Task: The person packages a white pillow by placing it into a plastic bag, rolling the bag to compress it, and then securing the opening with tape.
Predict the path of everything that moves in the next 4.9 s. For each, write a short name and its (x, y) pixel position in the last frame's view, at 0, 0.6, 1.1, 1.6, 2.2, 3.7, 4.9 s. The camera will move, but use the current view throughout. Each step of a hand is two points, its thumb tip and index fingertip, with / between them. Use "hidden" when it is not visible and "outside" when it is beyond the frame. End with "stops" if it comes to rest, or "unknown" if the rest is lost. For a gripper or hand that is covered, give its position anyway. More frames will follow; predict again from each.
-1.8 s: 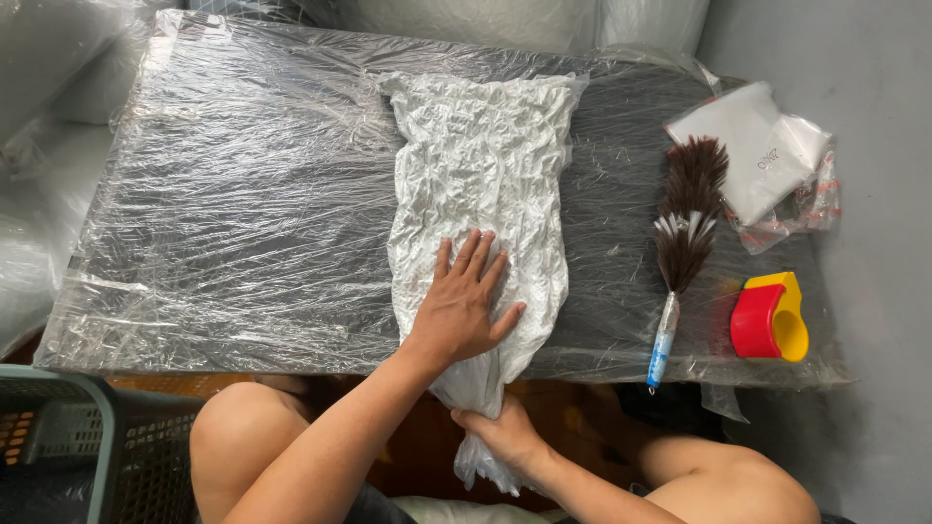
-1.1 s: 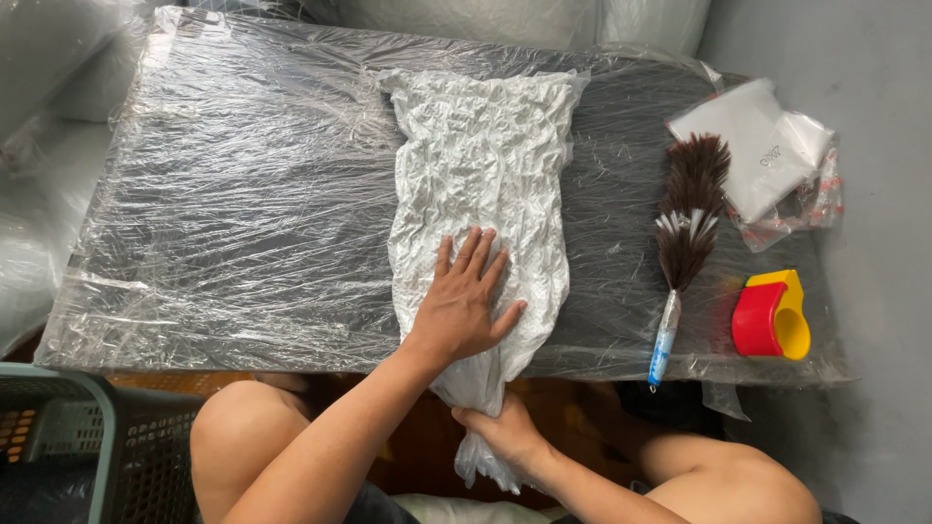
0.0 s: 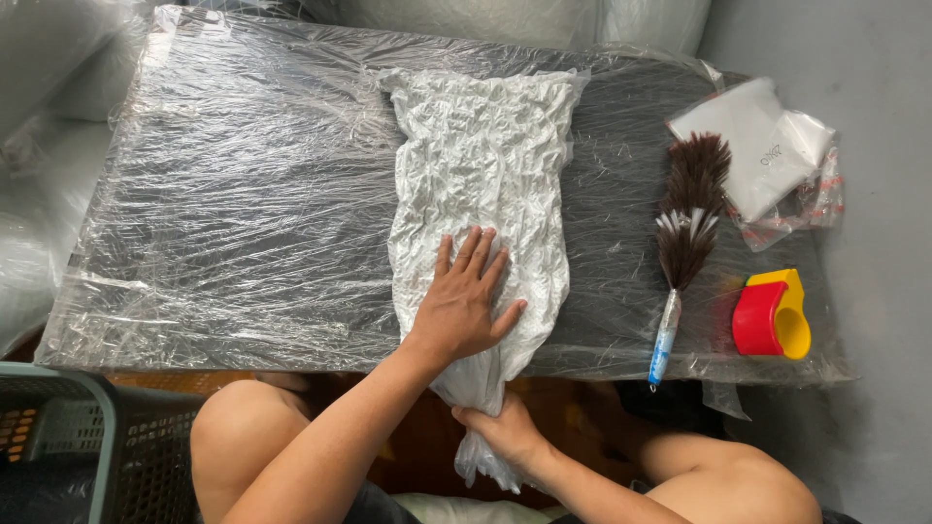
left hand: (525, 303)/(507, 248) (526, 303)/(507, 246) (526, 302)/(507, 248) (526, 304)/(507, 247) (526, 303)/(507, 248) (471, 260)/(432, 205) (405, 262)/(406, 278)
right hand: (457, 408)/(461, 394) (456, 407)/(462, 391) (456, 408)/(461, 391) (456, 409)/(460, 393) (457, 409)/(463, 396) (459, 410)/(464, 408) (452, 393)/(453, 372)

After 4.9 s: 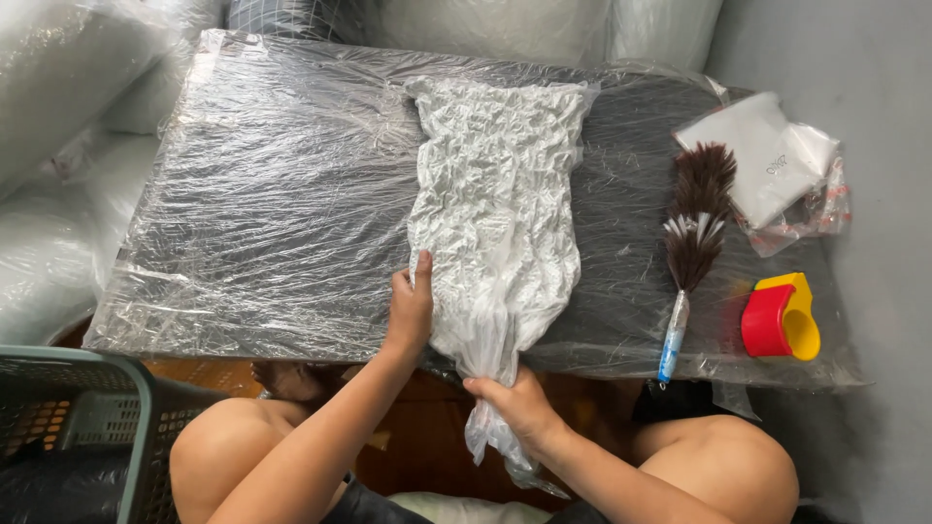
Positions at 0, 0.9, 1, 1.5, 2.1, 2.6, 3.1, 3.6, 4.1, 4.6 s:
left hand: (424, 255)/(423, 274) (446, 258)/(404, 261) (454, 260)/(402, 241) (548, 321)/(507, 239) (546, 319)/(511, 240) (556, 311)/(500, 236) (555, 311)/(502, 237) (556, 309)/(516, 234) stops

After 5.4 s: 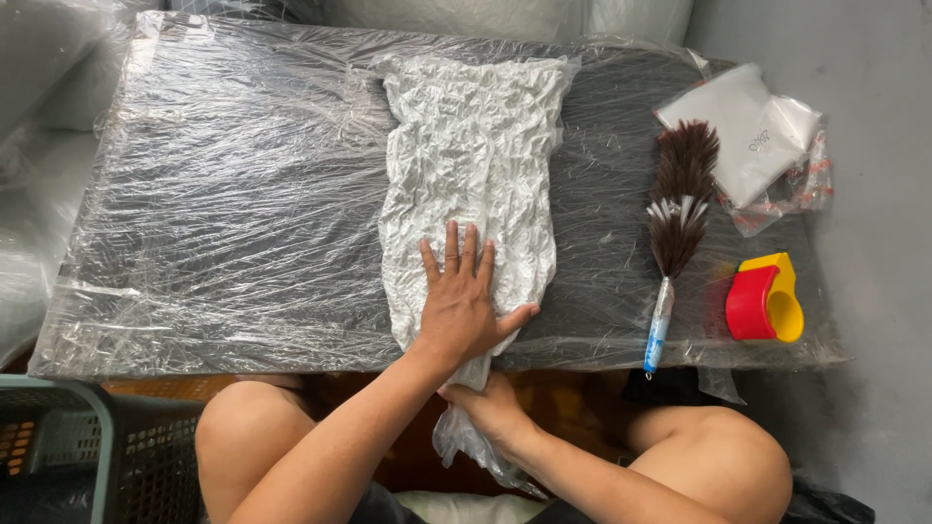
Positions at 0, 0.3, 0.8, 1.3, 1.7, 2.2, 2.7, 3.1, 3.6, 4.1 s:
left hand: (538, 308)/(491, 239) (537, 308)/(492, 239) (538, 309)/(491, 240) (538, 308)/(492, 239) (537, 309)/(492, 240) (538, 308)/(490, 234) (462, 254)/(417, 206) (436, 264)/(382, 268) (431, 243)/(390, 250) (467, 151)/(456, 126)
right hand: (440, 387)/(443, 376) (440, 387)/(444, 383) (439, 386)/(442, 376) (439, 387)/(441, 378) (438, 385)/(439, 373) (440, 387)/(441, 375) (452, 384)/(452, 377) (455, 380)/(455, 372) (451, 377)/(462, 375) (468, 387)/(464, 374)

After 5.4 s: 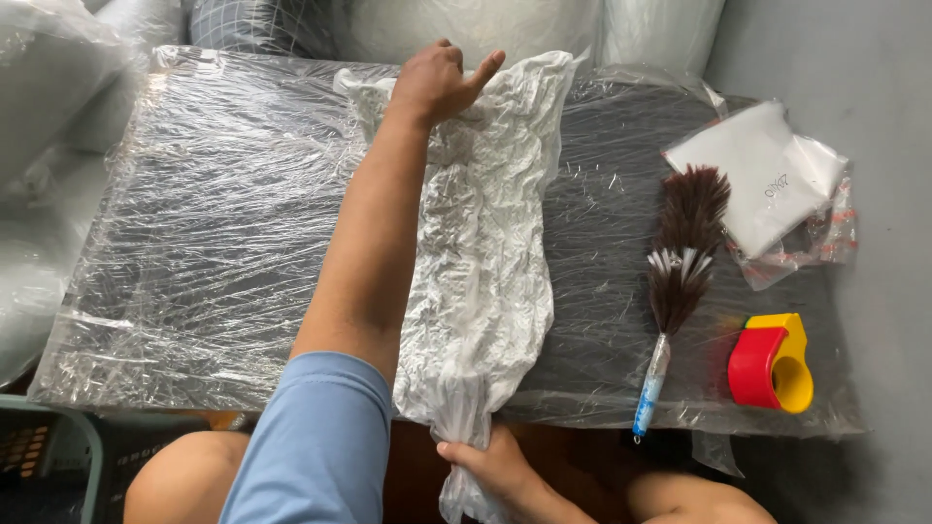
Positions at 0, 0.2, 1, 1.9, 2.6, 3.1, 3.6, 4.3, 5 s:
white pillow in clear plastic bag: (475, 237) (468, 238) (460, 276) (464, 269) (460, 254) (466, 258) (454, 271) (459, 289) (465, 350)
left hand: (500, 54)/(459, 87) (499, 14)/(448, 66) (545, 209)/(498, 141) (526, 243)/(478, 163) (523, 209)/(472, 150) (515, 210)/(473, 157) (485, 227)/(455, 174) (509, 287)/(449, 212) (536, 375)/(499, 335)

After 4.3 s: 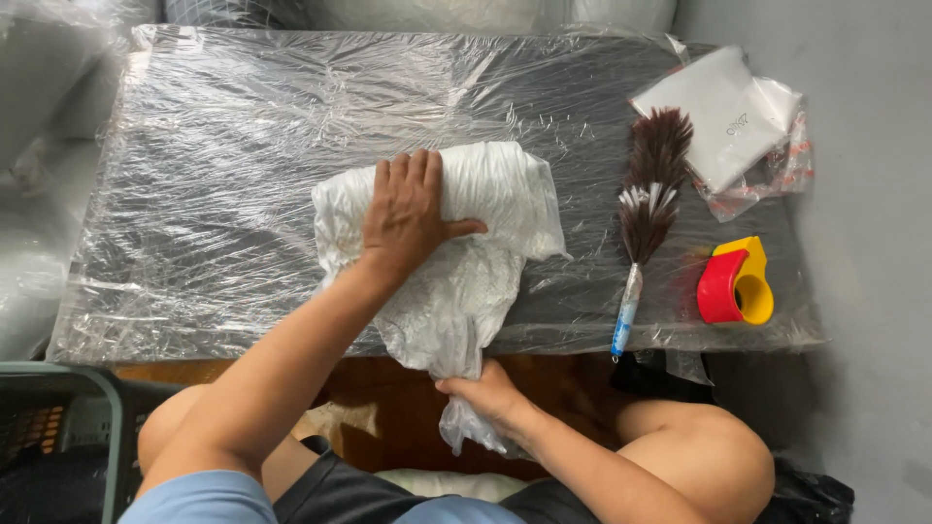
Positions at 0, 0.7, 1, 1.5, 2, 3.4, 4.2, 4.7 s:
white pillow in clear plastic bag: (443, 233) (451, 286) (451, 284) (459, 322) (455, 304) (449, 249) (448, 232) (448, 215)
left hand: (488, 227)/(428, 159) (514, 293)/(478, 258) (520, 296)/(494, 206) (543, 370)/(510, 289) (534, 335)/(492, 258) (518, 248)/(471, 172) (516, 222)/(462, 152) (501, 156)/(458, 131)
right hand: (439, 384)/(442, 370) (438, 387)/(454, 375) (436, 385)/(453, 380) (438, 378)/(453, 353) (438, 385)/(454, 361) (432, 382)/(453, 374) (440, 389)/(444, 385) (438, 385)/(441, 369)

